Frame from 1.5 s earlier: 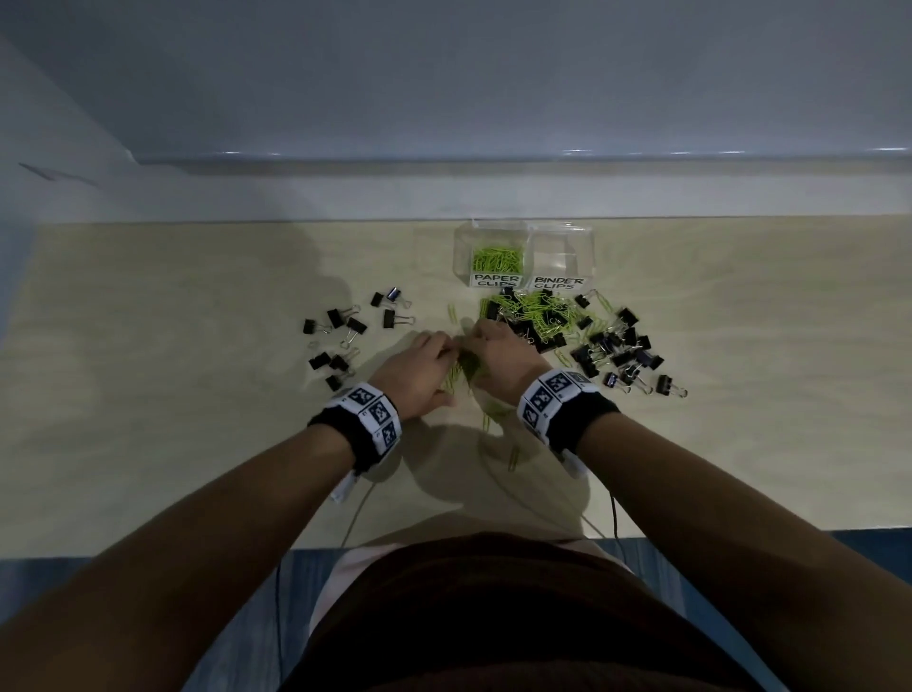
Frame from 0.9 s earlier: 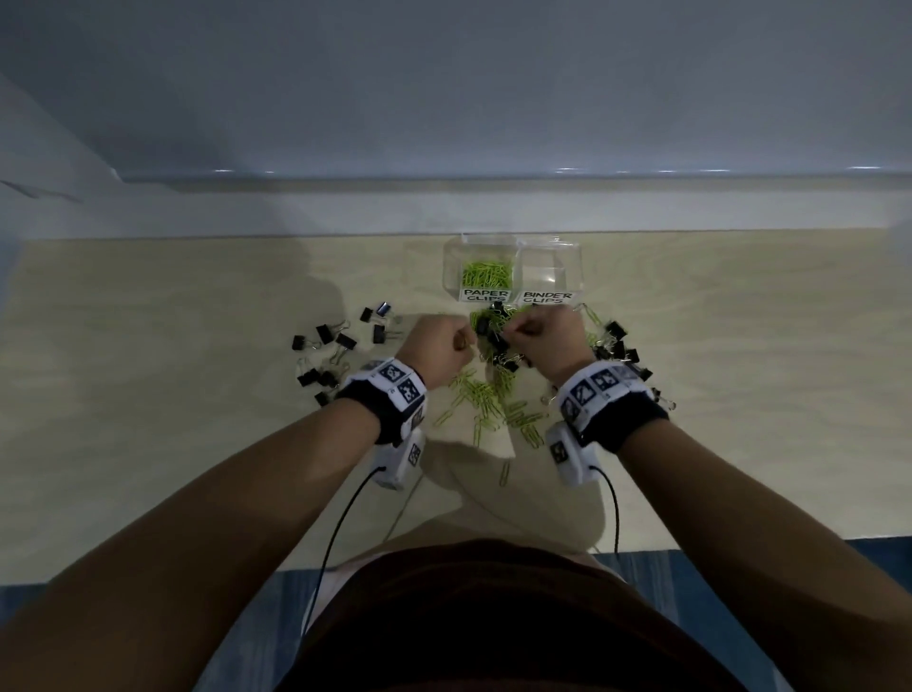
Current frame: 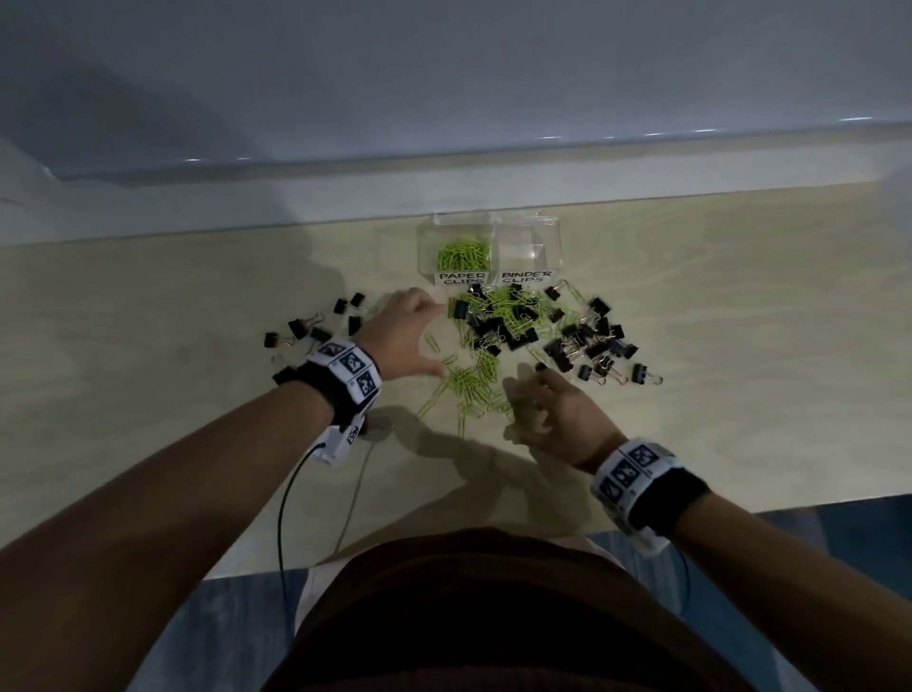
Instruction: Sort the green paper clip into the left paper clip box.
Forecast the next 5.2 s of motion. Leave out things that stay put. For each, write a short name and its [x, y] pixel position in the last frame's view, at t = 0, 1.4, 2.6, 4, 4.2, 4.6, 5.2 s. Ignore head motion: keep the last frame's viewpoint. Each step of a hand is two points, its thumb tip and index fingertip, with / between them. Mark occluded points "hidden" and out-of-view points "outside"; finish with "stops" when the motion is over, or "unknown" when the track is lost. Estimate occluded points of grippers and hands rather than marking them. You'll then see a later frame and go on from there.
bunch of green paper clips: [475, 385] [473, 232] hidden hidden hidden hidden hidden
left hand: [452, 372]/[443, 309] [469, 228]/[464, 222] [401, 340]/[398, 314] [462, 354]/[466, 335] [447, 347]/[451, 333] [469, 350]/[464, 329] [496, 345]/[485, 335]
right hand: [513, 440]/[511, 394] [492, 234]/[484, 218] [583, 346]/[584, 329] [579, 340]/[574, 331] [516, 346]/[505, 323] [521, 350]/[522, 343] [575, 332]/[580, 318]

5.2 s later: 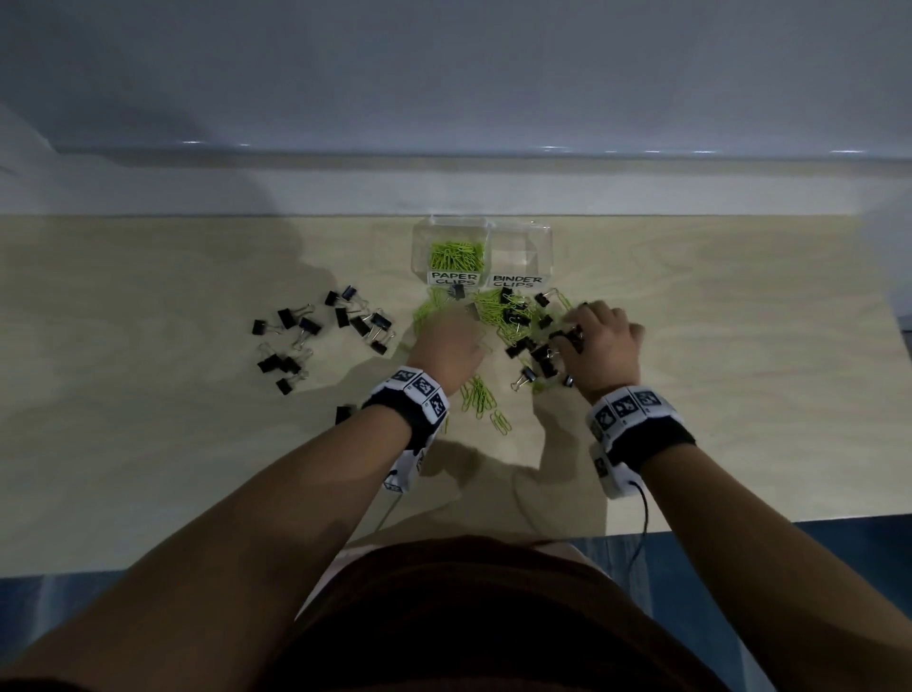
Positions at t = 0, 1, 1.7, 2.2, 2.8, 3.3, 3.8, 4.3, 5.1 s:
bunch of green paper clips: [480, 398] [480, 398] [480, 398] [480, 398] [480, 398] [480, 398] [460, 378] [438, 282] hidden
black binder clip: hidden [461, 347] [448, 349] [454, 342] [392, 332] stops
black binder clip: hidden [461, 319] [460, 319] [578, 358] hidden hidden hidden hidden hidden
left hand: [483, 346]/[473, 337] [456, 326]/[452, 305] [451, 348]/[445, 344] [448, 335]/[451, 334] [376, 337]/[379, 328] [437, 417]/[418, 350] [452, 381]/[455, 365] [447, 292]/[447, 284] [422, 400]/[428, 364]
right hand: [561, 338]/[567, 325] [578, 351]/[571, 343] [460, 319]/[461, 319] [562, 354]/[566, 348] [415, 352]/[412, 325] [500, 440]/[511, 388] [469, 388]/[457, 367] [495, 326]/[493, 324] [473, 373]/[465, 358]

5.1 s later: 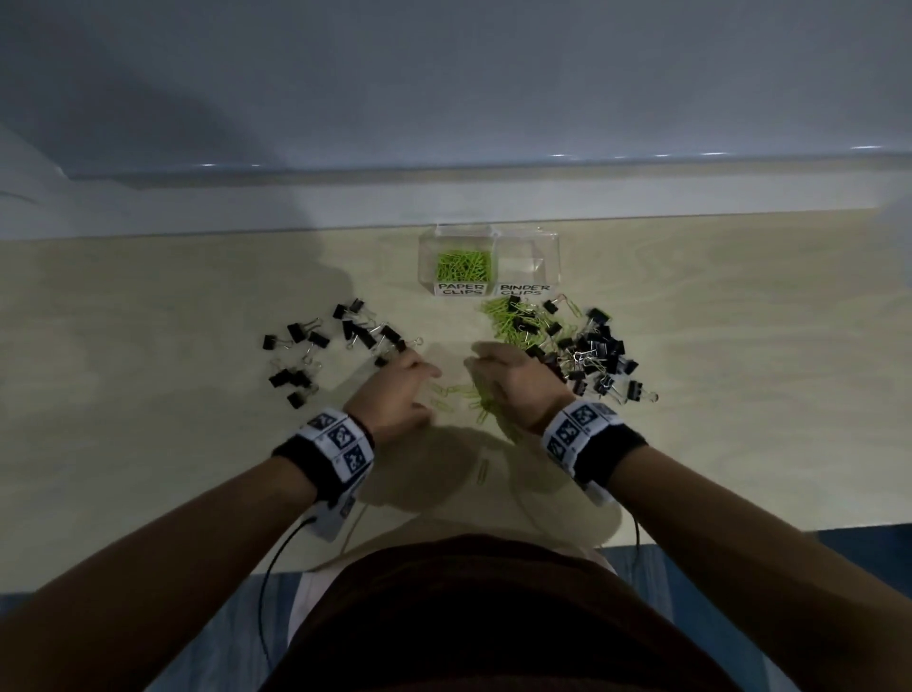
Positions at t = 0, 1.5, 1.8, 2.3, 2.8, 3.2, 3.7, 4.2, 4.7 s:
bunch of green paper clips: [470, 399] [480, 391] [483, 344] [489, 263] hidden hidden hidden hidden hidden
left hand: [431, 412]/[437, 375] [467, 383]/[467, 377] [452, 299]/[454, 294] [487, 261]/[487, 250] [534, 387]/[536, 373] [511, 387]/[512, 376] [491, 375]/[495, 370] [519, 356]/[528, 342] [486, 315]/[481, 317]
right hand: [482, 383]/[474, 368] [509, 377]/[505, 374] [484, 263]/[483, 263] [559, 325]/[547, 329] [559, 381]/[556, 370] [556, 381]/[553, 371] [634, 343]/[635, 335] [540, 359]/[544, 350] [641, 339]/[647, 338]

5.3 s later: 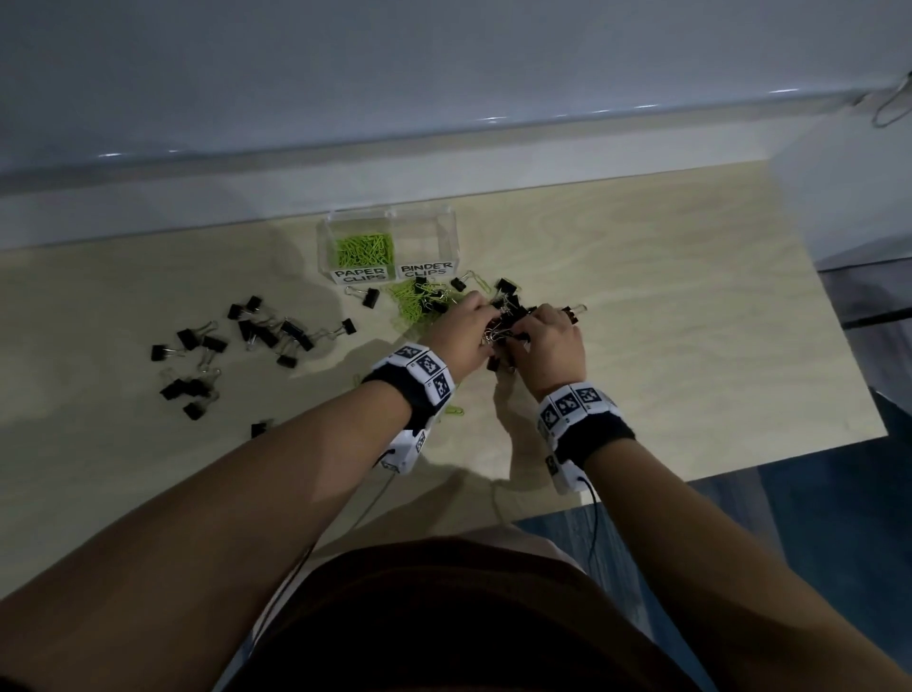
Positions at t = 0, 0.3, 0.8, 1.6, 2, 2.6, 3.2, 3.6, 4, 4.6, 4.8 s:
black binder clip: hidden hidden [456, 283] [456, 283] [456, 283] [456, 283] [456, 283] [456, 282] [459, 297] [479, 294] [492, 299]
left hand: [493, 346]/[497, 308] [509, 347]/[515, 321] [428, 359]/[437, 333] [432, 314]/[448, 296] [428, 308]/[433, 309] [364, 312]/[387, 290] [428, 319]/[417, 302] [419, 335]/[416, 331] [381, 311]/[381, 304] [405, 310]/[426, 274] [404, 326]/[409, 274]
right hand: [514, 345]/[518, 339] [559, 343]/[554, 340] [483, 340]/[476, 341] [445, 328]/[450, 319] [464, 334]/[458, 335] [497, 301]/[484, 294] [494, 310]/[493, 290] [460, 285]/[461, 275] [471, 295]/[476, 296] [483, 297]/[486, 296] [491, 306]/[494, 296]

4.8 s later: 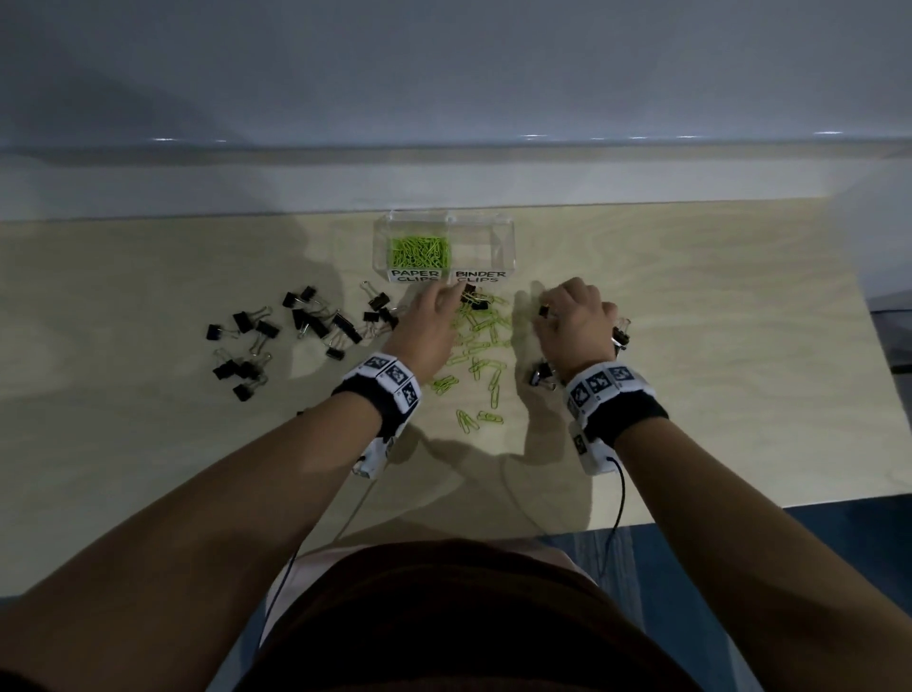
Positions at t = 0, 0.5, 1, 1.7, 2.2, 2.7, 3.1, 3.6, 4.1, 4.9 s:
bunch of green paper clips: [479, 340] [431, 364] [424, 366] [379, 220] hidden hidden hidden hidden hidden hidden
bunch of green paper clips: hidden hidden hidden [455, 370] [455, 370] [456, 374] [470, 366] [417, 244] hidden hidden
black binder clip: hidden [467, 292] [467, 292] [467, 292] [467, 292] [467, 292] [467, 292] [467, 292] [467, 292] [408, 315]
black binder clip: hidden [479, 304] [479, 304] [479, 304] [479, 304] [479, 304] [479, 304] hidden hidden [482, 337]
left hand: [452, 329]/[463, 279] [414, 397]/[414, 332] [435, 371]/[437, 352] [415, 225]/[413, 216] [422, 285]/[427, 269] [457, 404]/[451, 352] [442, 363]/[439, 358] [411, 262]/[408, 256] [444, 261]/[449, 252] [417, 317]/[409, 313]
right hand: [542, 318]/[544, 308] [469, 396]/[477, 346] [473, 376]/[458, 363] [433, 237]/[432, 228] [489, 345]/[478, 327] [476, 388]/[460, 361] [494, 365]/[488, 359] [434, 238]/[427, 225] [481, 324]/[475, 316] [482, 343]/[483, 341]

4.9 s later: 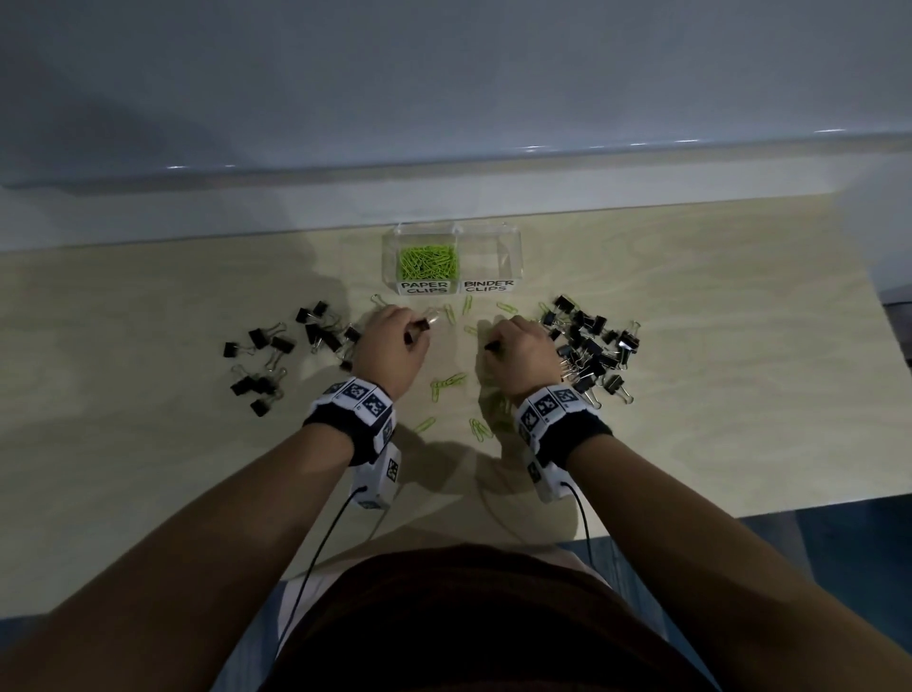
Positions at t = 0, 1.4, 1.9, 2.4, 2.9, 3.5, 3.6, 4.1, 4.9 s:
bunch of green paper clips: hidden [476, 400] [480, 391] [465, 351] [434, 255] hidden hidden hidden hidden
left hand: [428, 328]/[420, 325] [429, 408]/[425, 367] [483, 414]/[469, 383] [449, 367]/[446, 360] [425, 238]/[427, 237] [460, 411]/[465, 372] [461, 404]/[464, 368] [459, 398]/[483, 368] [454, 385]/[445, 384]
right hand: [493, 352]/[494, 351] [504, 450]/[501, 376] [492, 410]/[476, 383] [487, 361]/[489, 350] [449, 263]/[440, 251] [483, 409]/[472, 386] [485, 411]/[471, 382] [483, 417]/[485, 383] [484, 344]/[482, 339]

